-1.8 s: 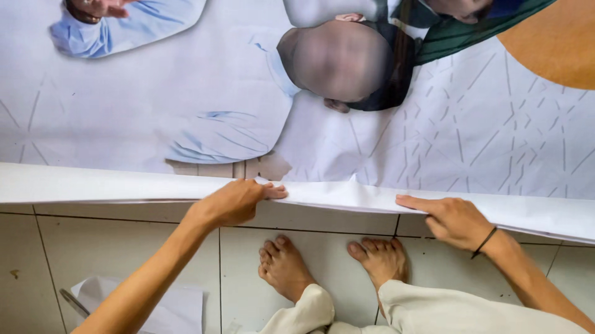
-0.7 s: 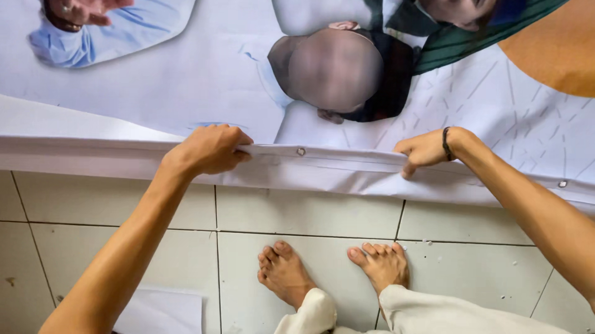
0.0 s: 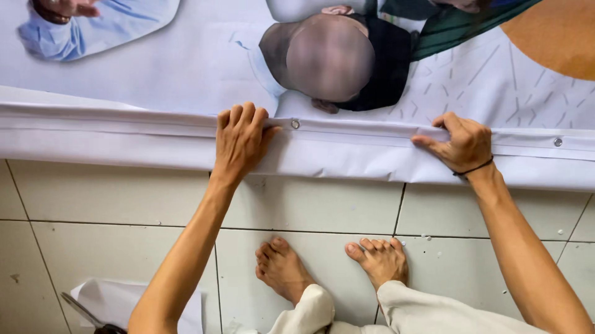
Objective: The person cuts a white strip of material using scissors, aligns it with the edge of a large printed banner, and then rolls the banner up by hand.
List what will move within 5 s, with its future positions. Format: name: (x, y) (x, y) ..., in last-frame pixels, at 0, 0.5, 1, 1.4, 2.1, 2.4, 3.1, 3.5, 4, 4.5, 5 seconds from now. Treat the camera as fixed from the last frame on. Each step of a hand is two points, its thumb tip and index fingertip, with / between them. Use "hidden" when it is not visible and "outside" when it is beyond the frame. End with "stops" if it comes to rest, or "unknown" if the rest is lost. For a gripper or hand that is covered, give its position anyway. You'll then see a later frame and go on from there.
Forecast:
large printed banner: (307, 83) (308, 70) (304, 65) (303, 65) outside outside outside outside outside outside outside
left hand: (281, 132)/(262, 127) (280, 96)/(262, 92) (275, 97)/(261, 94) (272, 97)/(259, 96) (279, 112)/(264, 77) (197, 107)/(177, 72) (36, 90)/outside outside outside outside outside
right hand: (415, 143)/(442, 130) (421, 107)/(455, 96) (423, 109)/(458, 91) (412, 147)/(429, 100) (319, 138)/(318, 89) (313, 136)/(312, 82) (153, 123)/(133, 66) outside outside outside outside

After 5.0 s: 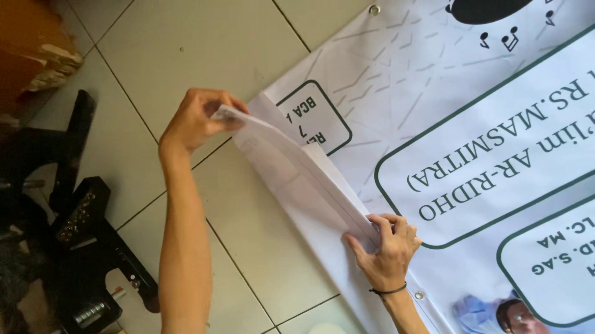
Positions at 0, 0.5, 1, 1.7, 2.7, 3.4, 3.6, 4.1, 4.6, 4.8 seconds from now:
large printed banner: (446, 167) (440, 168) (441, 172) (468, 176) (529, 211) (490, 162) (472, 166) (485, 178) (587, 298) outside
left hand: (247, 131)/(237, 126) (272, 124)/(265, 121) (283, 119)/(271, 90) (349, 185)/(357, 156) (297, 184)/(288, 151) (234, 118)/(234, 119) (239, 118)/(234, 121) (306, 182)/(300, 168) (397, 301)/(398, 263) (401, 296)/(396, 255)
right hand: (347, 240)/(369, 222) (347, 239)/(370, 217) (349, 237)/(371, 213) (353, 234)/(372, 203) (380, 284)/(399, 255) (382, 282)/(401, 248) (382, 280)/(401, 245) (382, 282)/(401, 248) outside/(450, 321) outside

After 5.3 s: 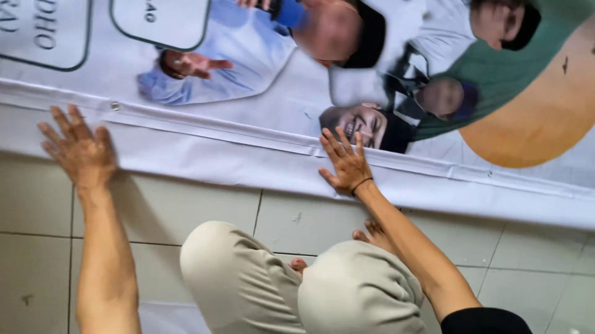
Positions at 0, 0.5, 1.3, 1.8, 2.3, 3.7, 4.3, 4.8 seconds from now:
large printed banner: (335, 93) (399, 112) (467, 129) (407, 105) (406, 92) outside outside outside
left hand: (104, 128)/(67, 104) (323, 166)/(324, 140) (322, 167)/(318, 141) (386, 181)/(389, 156) (398, 181)/(408, 159) (588, 217)/outside stops
right hand: (320, 175)/(322, 142) (317, 168)/(324, 138) (513, 212)/(539, 197) (514, 214)/(540, 197) (497, 197)/(518, 175) outside outside outside

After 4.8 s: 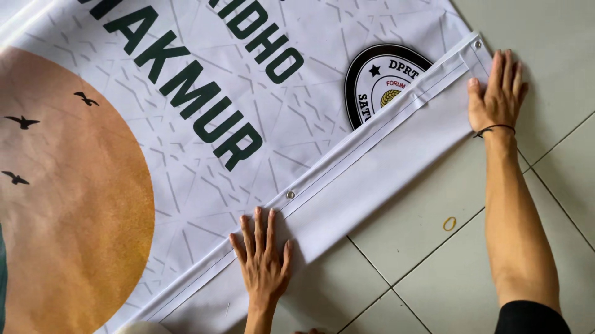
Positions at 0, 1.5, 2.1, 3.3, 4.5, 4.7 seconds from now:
large printed banner: (200, 139) outside outside outside outside outside
left hand: (290, 247)/(271, 217) outside outside outside outside outside
right hand: (475, 86)/(501, 58) (248, 327)/(204, 317) outside/(162, 331) unknown

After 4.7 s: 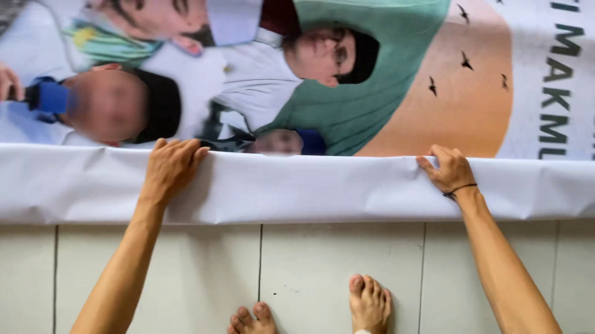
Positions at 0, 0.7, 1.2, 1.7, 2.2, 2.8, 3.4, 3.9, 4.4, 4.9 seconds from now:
large printed banner: (297, 107) (339, 102) (383, 92) (491, 102) (520, 110) (542, 103) (547, 96) (530, 94) (548, 90) (515, 96)
left hand: (206, 156)/(194, 164) (331, 158)/(316, 158) (407, 169)/(394, 156) (521, 171)/(495, 167) (528, 176)/(503, 176) (591, 177)/(561, 170) (594, 170)/(569, 167) (575, 173)/(552, 170) (567, 166)/(547, 168) (544, 177)/(529, 169)
right hand: (419, 165)/(434, 165) (472, 176)/(486, 163) (549, 193)/(574, 171) (588, 174)/outside outside outside outside outside outside outside

